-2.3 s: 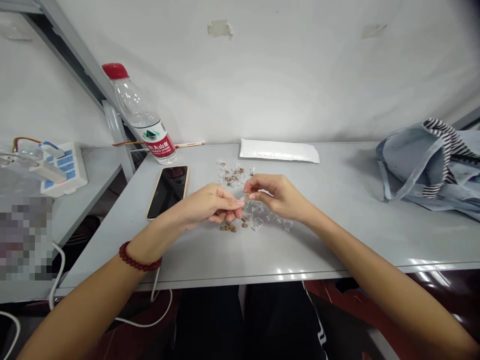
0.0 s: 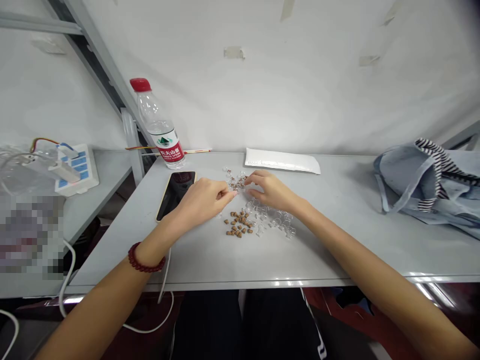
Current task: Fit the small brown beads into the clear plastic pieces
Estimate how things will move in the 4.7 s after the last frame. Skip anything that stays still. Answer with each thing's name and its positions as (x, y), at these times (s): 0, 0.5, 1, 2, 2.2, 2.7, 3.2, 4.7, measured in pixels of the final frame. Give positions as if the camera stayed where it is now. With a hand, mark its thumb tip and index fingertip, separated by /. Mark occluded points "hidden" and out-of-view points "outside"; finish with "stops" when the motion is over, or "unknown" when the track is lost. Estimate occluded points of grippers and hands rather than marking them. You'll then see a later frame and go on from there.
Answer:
left hand: (236, 193)/(217, 202) (239, 196)/(225, 206) (246, 198)/(230, 209) (220, 191)/(221, 197) (230, 188)/(234, 191) (243, 206)/(230, 218) (230, 190)/(231, 182) (233, 187)/(236, 179)
right hand: (253, 189)/(247, 188) (255, 192)/(253, 196) (256, 193)/(252, 197) (247, 192)/(242, 196) (251, 193)/(245, 192) (254, 189)/(246, 194) (255, 185)/(249, 186) (251, 182)/(251, 190)

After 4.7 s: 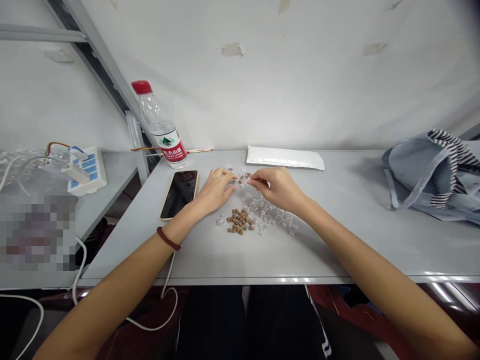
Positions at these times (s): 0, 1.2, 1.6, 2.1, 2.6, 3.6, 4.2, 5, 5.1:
left hand: (235, 185)/(237, 178) (247, 209)/(246, 213) (238, 190)/(236, 198) (232, 182)/(237, 178) (240, 188)/(239, 184) (245, 190)/(237, 203) (231, 188)/(235, 186) (243, 189)/(237, 181) (245, 188)/(238, 182)
right hand: (252, 180)/(252, 188) (248, 205)/(252, 214) (245, 205)/(246, 214) (260, 175)/(255, 177) (255, 183)/(245, 179) (254, 194)/(250, 204) (254, 184)/(261, 193) (243, 190)/(242, 202) (244, 186)/(243, 201)

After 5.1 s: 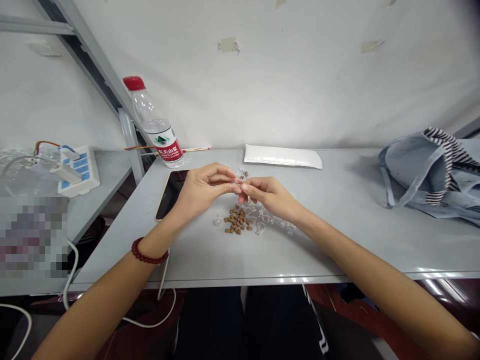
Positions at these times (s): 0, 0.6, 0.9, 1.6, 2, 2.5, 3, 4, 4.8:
left hand: (242, 187)/(235, 181) (237, 185)/(230, 184) (238, 192)/(236, 188) (242, 185)/(241, 183) (244, 184)/(246, 187) (227, 177)/(230, 175) (223, 183)/(223, 183) (236, 193)/(233, 198) (230, 183)/(225, 194)
right hand: (241, 185)/(240, 201) (240, 210)/(240, 215) (241, 194)/(244, 200) (254, 179)/(252, 184) (245, 183)/(257, 199) (239, 202)/(243, 204) (247, 189)/(247, 194) (252, 191)/(248, 192) (248, 170)/(245, 171)

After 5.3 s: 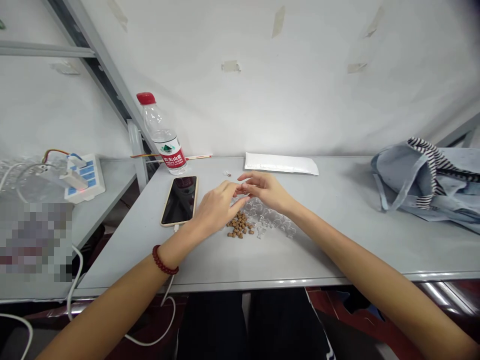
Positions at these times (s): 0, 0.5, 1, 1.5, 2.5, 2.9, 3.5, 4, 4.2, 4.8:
clear plastic piece with brown bead: (228, 173) (228, 173) (228, 173) (228, 173) (228, 173) (228, 173) (228, 173) (228, 173) (228, 173) (254, 189)
left hand: (246, 198)/(242, 193) (242, 209)/(243, 212) (237, 201)/(236, 206) (239, 203)/(238, 208) (241, 203)/(243, 196) (243, 196)/(241, 199) (238, 209)/(226, 219) (223, 194)/(221, 199) (219, 192)/(216, 196) (229, 198)/(234, 195)
right hand: (242, 186)/(239, 184) (250, 190)/(250, 191) (254, 183)/(260, 192) (260, 187)/(246, 187) (262, 182)/(248, 173) (242, 188)/(242, 191) (257, 179)/(258, 186) (241, 178)/(237, 173) (227, 177)/(222, 169) (256, 185)/(255, 184)

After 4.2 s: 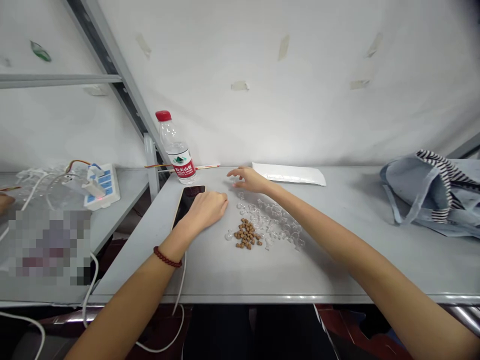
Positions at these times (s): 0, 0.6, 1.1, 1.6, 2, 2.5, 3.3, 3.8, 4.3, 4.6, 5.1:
clear plastic piece with brown bead: (233, 182) (261, 199) (254, 208) hidden hidden hidden hidden hidden hidden hidden hidden
small clear plastic piece: (229, 235) (229, 235) (229, 235) (229, 235) (232, 232) (231, 227) (226, 207) (231, 211) (249, 207) (251, 204) (253, 203)
left hand: (226, 201)/(223, 205) (237, 207)/(241, 204) (253, 212)/(254, 215) (246, 214)/(247, 205) (236, 238)/(230, 232) (234, 232)/(232, 229) (224, 210)/(228, 207) (231, 214)/(231, 212) (254, 214)/(249, 207) (254, 211)/(247, 205) (256, 208)/(249, 204)
right hand: (234, 186)/(229, 178) (263, 195)/(262, 194) (254, 206)/(253, 209) (262, 204)/(258, 204) (258, 208)/(254, 208) (255, 216)/(247, 219) (228, 227)/(226, 231) (244, 215)/(238, 220) (254, 202)/(252, 200) (256, 201)/(255, 199) (256, 199)/(255, 203)

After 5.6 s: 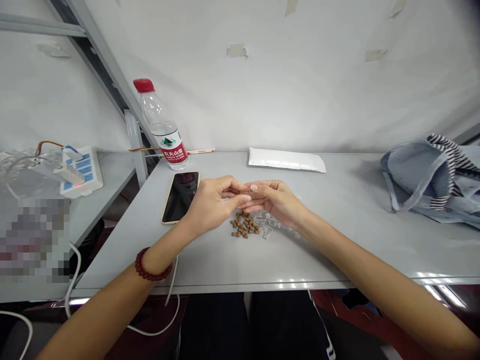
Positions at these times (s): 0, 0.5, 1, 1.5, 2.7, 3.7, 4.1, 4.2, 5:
left hand: (251, 197)/(248, 192) (232, 190)/(235, 184) (231, 215)/(234, 216) (242, 209)/(240, 211) (250, 207)/(247, 201) (228, 199)/(227, 201) (227, 197)/(228, 191) (228, 197)/(233, 187) (230, 205)/(238, 209)
right hand: (250, 185)/(238, 190) (252, 191)/(244, 185) (257, 193)/(250, 192) (250, 194)/(245, 191) (247, 198)/(246, 198) unknown

